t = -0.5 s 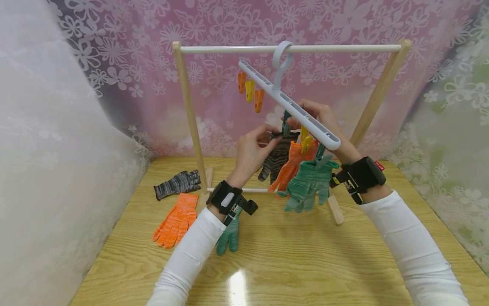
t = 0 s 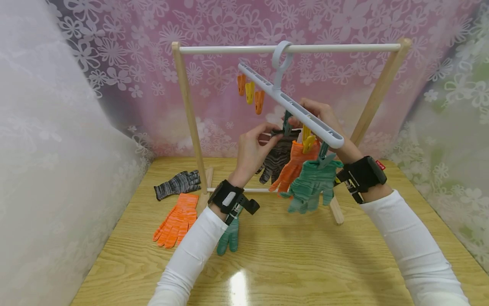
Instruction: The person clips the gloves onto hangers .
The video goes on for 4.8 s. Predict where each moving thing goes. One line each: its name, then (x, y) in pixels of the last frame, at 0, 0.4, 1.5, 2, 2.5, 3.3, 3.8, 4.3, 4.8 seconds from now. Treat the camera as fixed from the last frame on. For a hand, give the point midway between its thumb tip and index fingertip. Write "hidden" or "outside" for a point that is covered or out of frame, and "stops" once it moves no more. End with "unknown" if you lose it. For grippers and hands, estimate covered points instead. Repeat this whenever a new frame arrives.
white clip hanger: (282, 98) (283, 98) (280, 95) (281, 95) (276, 93) stops
black and gray knit glove: (278, 156) (278, 154) (286, 150) (287, 142) stops
left hand: (285, 132) (285, 130) (281, 133) (283, 134) (291, 139) (290, 146) (268, 146) (246, 156) (235, 170)
right hand: (295, 119) (295, 119) (322, 120) (347, 125) (366, 141) (328, 138) (288, 125) (257, 109) (247, 101)

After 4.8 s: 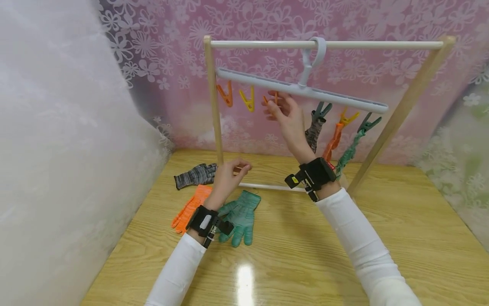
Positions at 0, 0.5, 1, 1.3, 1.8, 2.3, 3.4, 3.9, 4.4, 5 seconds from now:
white clip hanger: (301, 90) (305, 90) (309, 92) (310, 93) (310, 93) (313, 94) (309, 94) stops
green knit glove: (241, 218) (241, 218) (241, 218) (241, 218) (247, 219) (250, 220) (250, 218) (257, 210) (267, 200) (283, 182)
left hand: (255, 166) (254, 174) (252, 180) (250, 185) (252, 198) (252, 201) (256, 192) (261, 186) (266, 175) (274, 163)
right hand: (273, 98) (280, 101) (287, 105) (288, 106) (286, 106) (293, 112) (296, 111) stops

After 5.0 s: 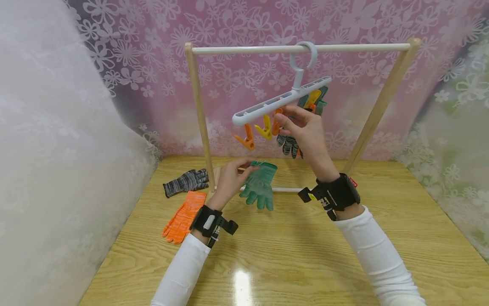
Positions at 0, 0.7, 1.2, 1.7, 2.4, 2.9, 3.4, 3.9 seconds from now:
green knit glove: (260, 184) (268, 170) (273, 165) (274, 164) (277, 162) (276, 158) (279, 158) (289, 157)
left hand: (261, 165) (268, 149) (270, 141) (270, 143) (270, 137) (266, 134) (270, 133) (277, 142)
right hand: (281, 112) (283, 111) (283, 110) (284, 110) (285, 111) (285, 112) (286, 114) (290, 119)

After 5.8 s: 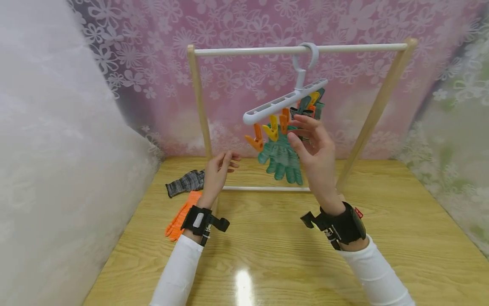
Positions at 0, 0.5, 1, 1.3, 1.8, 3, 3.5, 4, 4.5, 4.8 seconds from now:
orange knit glove: (186, 215) (186, 215) (186, 215) (190, 216) (183, 227) (212, 256) (236, 237) (242, 221) stops
left hand: (238, 154) (213, 161) (208, 194) (206, 206) (201, 216) (231, 240) (251, 224) (257, 210) (250, 194) (250, 200)
right hand: (295, 127) (275, 129) (267, 124) (265, 126) (266, 126) (270, 123) stops

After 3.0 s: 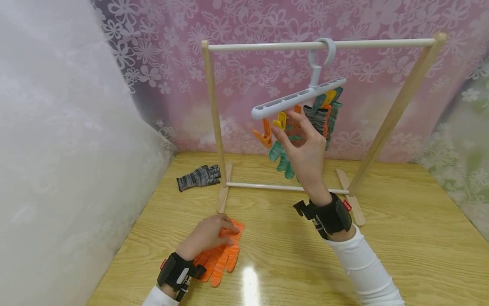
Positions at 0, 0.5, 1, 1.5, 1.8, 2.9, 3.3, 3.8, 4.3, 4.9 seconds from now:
orange knit glove: (220, 252) (244, 235) (251, 220) (252, 218) (252, 218) (256, 211) (266, 192) (271, 186) (279, 179) (284, 173)
left hand: (239, 237) (260, 223) (267, 209) (260, 192) (259, 198) (269, 187) (276, 176) (278, 168) (281, 157) (281, 145)

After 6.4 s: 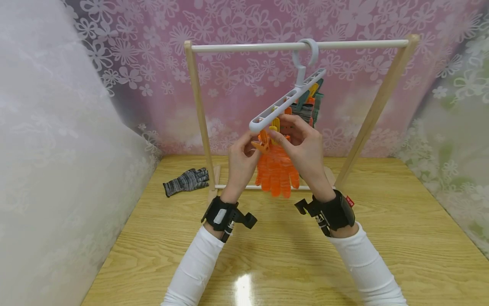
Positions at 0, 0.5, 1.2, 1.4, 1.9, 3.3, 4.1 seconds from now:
left hand: (268, 138) (271, 146) (270, 157) (271, 159) (265, 160) (209, 170) (207, 177)
right hand: (276, 125) (283, 127) (265, 140) stops

